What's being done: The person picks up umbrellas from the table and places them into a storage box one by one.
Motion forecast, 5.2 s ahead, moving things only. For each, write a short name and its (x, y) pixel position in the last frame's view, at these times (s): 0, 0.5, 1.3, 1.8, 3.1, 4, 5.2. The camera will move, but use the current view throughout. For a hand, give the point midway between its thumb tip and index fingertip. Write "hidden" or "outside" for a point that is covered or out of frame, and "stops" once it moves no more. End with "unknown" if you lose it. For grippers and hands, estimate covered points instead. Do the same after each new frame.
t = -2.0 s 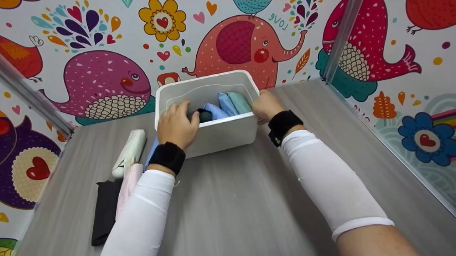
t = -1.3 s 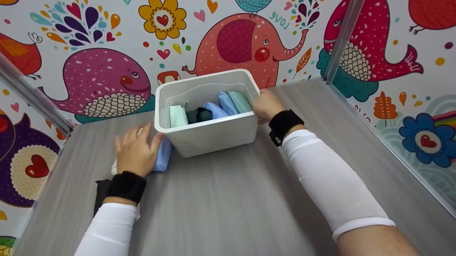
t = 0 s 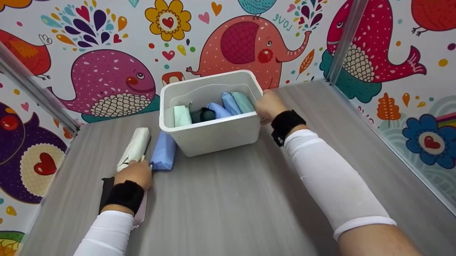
pink folded umbrella: (143, 202) (145, 202) (146, 201) (154, 197) (177, 175) (186, 111) hidden
left hand: (148, 173) (149, 172) (152, 170) (162, 167) (173, 150) (176, 107) (201, 104)

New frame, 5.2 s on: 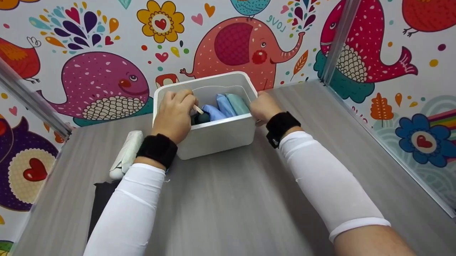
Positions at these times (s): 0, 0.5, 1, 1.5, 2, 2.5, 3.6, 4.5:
left hand: (195, 107) (196, 109) (196, 109) (196, 111) (198, 113) stops

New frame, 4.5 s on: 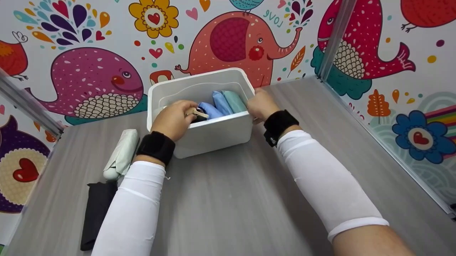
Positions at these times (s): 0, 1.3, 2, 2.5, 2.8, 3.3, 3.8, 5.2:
black folded umbrella: (95, 214) (95, 214) (95, 214) (76, 229) (67, 236) (56, 245) (55, 244) (68, 197)
left hand: (196, 113) (191, 115) (135, 125) (124, 166) (120, 170) (110, 185) (112, 192) (123, 157)

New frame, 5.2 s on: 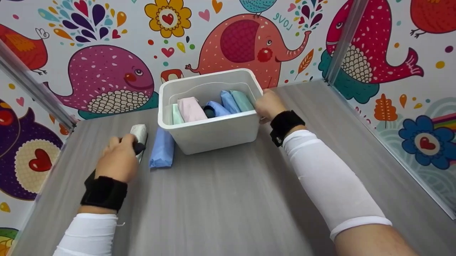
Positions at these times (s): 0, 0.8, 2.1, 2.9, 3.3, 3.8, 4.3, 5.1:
black folded umbrella: (95, 176) (157, 111) (190, 99) (194, 103) (197, 102) (199, 103) (200, 104) (202, 107)
left hand: (134, 150) (182, 107) (213, 108) (214, 111) (211, 108) (207, 109) (204, 110) (202, 111)

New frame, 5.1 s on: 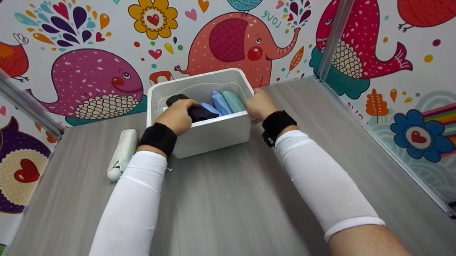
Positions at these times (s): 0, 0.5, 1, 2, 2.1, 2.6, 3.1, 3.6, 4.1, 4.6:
left hand: (192, 113) (191, 117) (191, 115) (155, 116) (148, 122) (134, 157) (129, 169) (130, 168) (131, 166) (129, 162)

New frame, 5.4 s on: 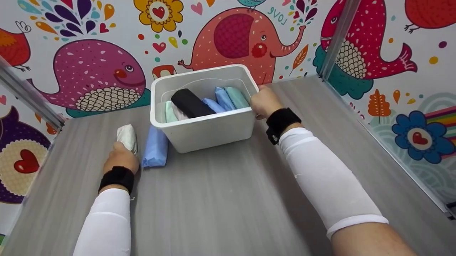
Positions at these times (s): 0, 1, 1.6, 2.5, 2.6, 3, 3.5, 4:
off-white folded umbrella: (127, 140) (103, 126) (123, 99) (183, 79) (187, 78) (192, 80) (195, 82) (199, 83)
left hand: (127, 156) (107, 139) (130, 115) (174, 97) (176, 98) (181, 98) (186, 98) (191, 98)

